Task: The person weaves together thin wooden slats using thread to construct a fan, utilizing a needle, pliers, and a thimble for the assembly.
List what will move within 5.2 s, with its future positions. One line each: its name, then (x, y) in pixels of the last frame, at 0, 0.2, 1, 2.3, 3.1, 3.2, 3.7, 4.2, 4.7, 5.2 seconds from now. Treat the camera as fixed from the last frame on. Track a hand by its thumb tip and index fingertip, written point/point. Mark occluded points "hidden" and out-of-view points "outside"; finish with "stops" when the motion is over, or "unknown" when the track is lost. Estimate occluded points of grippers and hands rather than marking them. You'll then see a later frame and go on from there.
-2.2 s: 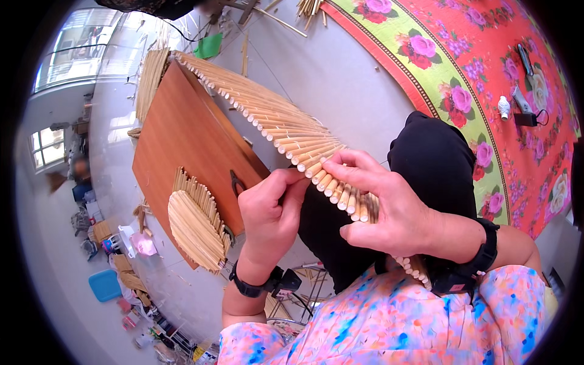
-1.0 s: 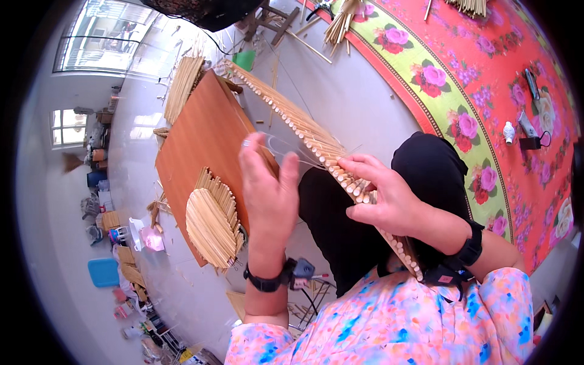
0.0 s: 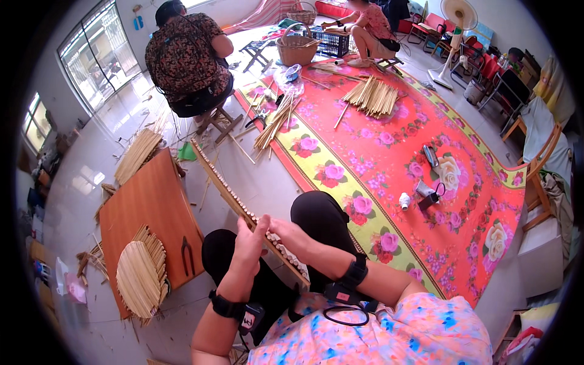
fan-shaped wooden slat panel: (245, 214) (248, 207) (239, 188) (241, 159) (219, 128) (227, 142) (267, 190) (253, 201) (254, 204) (245, 203)
dark metal pliers: (187, 254) (187, 254) (187, 254) (187, 254) (187, 254) (187, 254) (187, 254) (187, 248) (190, 224) (256, 223)
left hand: (267, 215)/(252, 211) (263, 205)/(244, 202) (215, 174)/(218, 154) (130, 163)/(128, 143) (168, 257)/(160, 248) (170, 259)/(162, 249) (190, 245)/(176, 242) (198, 257)/(189, 253) (200, 227)/(211, 222) (277, 237)/(273, 237)
right hand: (265, 221)/(256, 224) (270, 220)/(259, 212) (291, 163)/(284, 151) (278, 128)/(288, 128) (245, 113)/(251, 116) (253, 121)/(259, 127) (301, 171)/(305, 183) (283, 198)/(288, 195) (275, 184)/(291, 196) (270, 185)/(285, 196)

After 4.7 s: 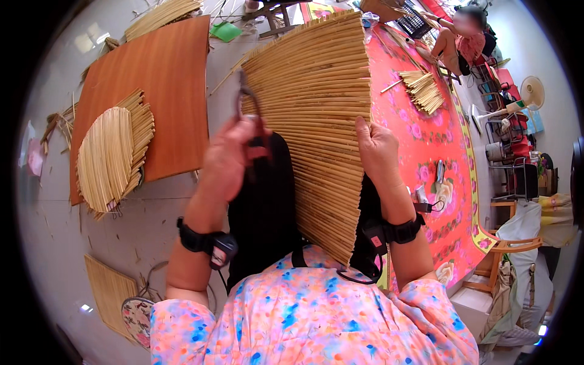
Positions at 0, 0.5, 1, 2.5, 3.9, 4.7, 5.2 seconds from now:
fan-shaped wooden slat panel: (315, 123) (309, 117) (307, 115) (318, 128) (307, 102) (307, 106) (304, 117)
dark metal pliers: (248, 109) (327, 150) (338, 147) (179, 141) stops
needle with white thread: hidden hidden hidden (332, 138) hidden (330, 127) (312, 134)
left hand: (244, 119)/(261, 118) (330, 175)/(324, 171) (339, 173)/(333, 169) (307, 130)/(305, 116) (324, 142)/(325, 134) (295, 112)/(300, 118) (290, 105)/(292, 116)
right hand: (357, 118)/(360, 139) (357, 117)/(358, 136) (354, 119)/(354, 134) (361, 122)/(360, 139) (343, 129)/(345, 145) (328, 128)/(333, 143) (333, 133)/(343, 149)

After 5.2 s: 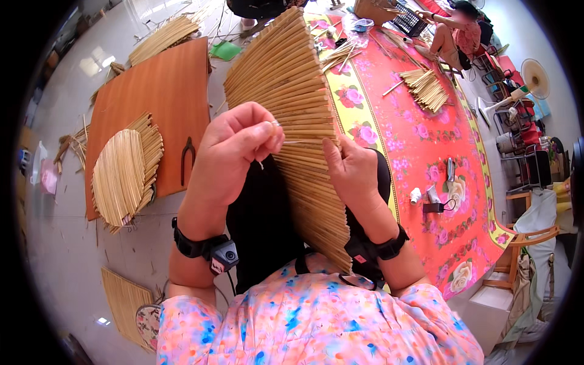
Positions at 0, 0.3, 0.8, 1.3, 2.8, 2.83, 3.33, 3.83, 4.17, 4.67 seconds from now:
fan-shaped wooden slat panel: (294, 128) (297, 130) (298, 113) (248, 94) (285, 115) (288, 118) (298, 123) (296, 118) stops
needle with white thread: (290, 142) (299, 140) (286, 111) (252, 149) hidden hidden (268, 172) (259, 192) (266, 197) (274, 190)
left hand: (267, 119)/(271, 128) (283, 125)/(285, 133) (270, 85)/(272, 97) (266, 112)/(253, 120) (305, 174)/(284, 171) (301, 171)/(282, 172) (237, 156)/(242, 173) (244, 151)/(257, 170) (237, 143)/(247, 160) (314, 243)/(321, 231)
right hand: (323, 141)/(335, 155) (328, 141)/(339, 153) (323, 116)/(332, 127) (267, 164)/(275, 143) (303, 182)/(307, 153) (305, 182)/(309, 154) (320, 181)/(324, 154) (286, 225)/(272, 180) (297, 229)/(281, 221) (334, 230)/(326, 180)

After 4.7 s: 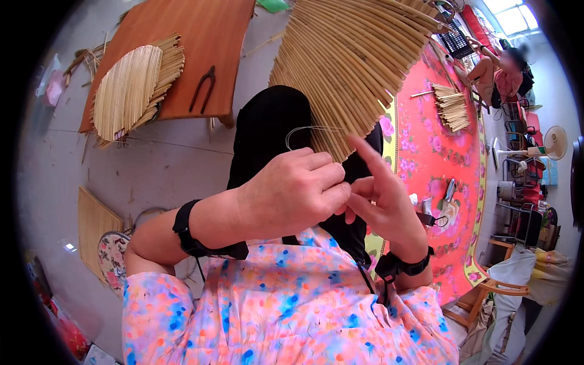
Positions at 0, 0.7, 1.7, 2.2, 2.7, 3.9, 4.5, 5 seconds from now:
fan-shaped wooden slat panel: (345, 68) (342, 80) (346, 79) (355, 77) (356, 79) (346, 63) stops
needle with white thread: (299, 130) (252, 99) hidden hidden (241, 141) (344, 114) stops
left hand: (325, 200)/(336, 189) (151, 64)/(175, 54) unknown
right hand: (348, 194)/(354, 140) (360, 136)/(364, 145) (362, 118)/(363, 120) (352, 112)/(359, 104) (352, 115)/(361, 105) (366, 124)/(370, 126) stops

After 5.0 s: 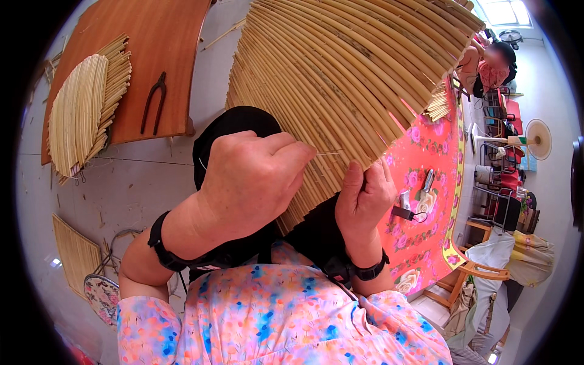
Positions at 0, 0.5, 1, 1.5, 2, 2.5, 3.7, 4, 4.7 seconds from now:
fan-shaped wooden slat panel: (333, 91) (334, 92) (334, 92) (325, 87) (298, 78) (288, 60) (290, 55) (295, 56) (295, 53)
needle with white thread: (326, 153) (326, 153) (328, 153) (322, 153) (290, 153) hidden hidden hidden hidden
left hand: (295, 160)/(305, 153) (296, 161)/(306, 154) (296, 159)/(308, 153) (291, 156)/(300, 153) (255, 160)/(272, 150) (247, 160)/(253, 154) (266, 154)/(264, 155) (263, 155)/(264, 153) (269, 156)/(271, 147)
right hand: (352, 158)/(355, 162) (352, 157)/(354, 159) (351, 158)/(354, 161) (342, 158)/(344, 148) (295, 179)/(318, 144) (293, 187)/(315, 152) (291, 188)/(315, 152) (293, 184)/(318, 146) (292, 186)/(316, 151)

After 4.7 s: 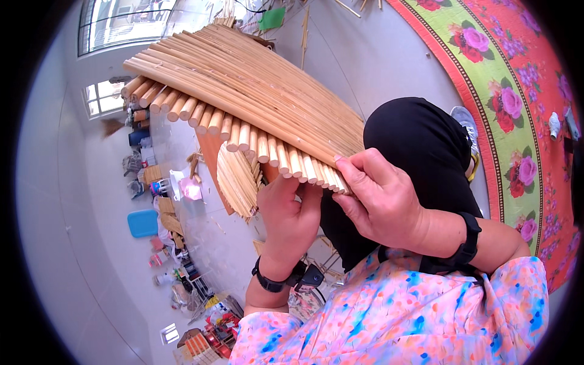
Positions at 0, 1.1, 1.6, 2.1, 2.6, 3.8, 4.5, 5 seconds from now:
fan-shaped wooden slat panel: (265, 109) (274, 128) (219, 35) (374, 81) (379, 132) (384, 100) (385, 94) (375, 94)
dark metal pliers: (278, 149) (278, 149) (278, 149) (278, 149) (278, 149) (278, 149) (296, 131) (375, 127)
left hand: (315, 179)/(312, 173) (193, 83)/(197, 80) (170, 108)/(156, 118) (444, 246)/(414, 165) (460, 260)/(438, 194) (297, 148)/(280, 144) (325, 165)/(329, 128) (410, 166)/(408, 155)
right hand: (343, 196)/(342, 160) (362, 193)/(353, 168) (278, 30)/(299, 30) (404, 61)/(391, 29) (424, 100)/(419, 84) (420, 91)/(428, 88) (422, 86)/(430, 79) (408, 86)/(416, 70)

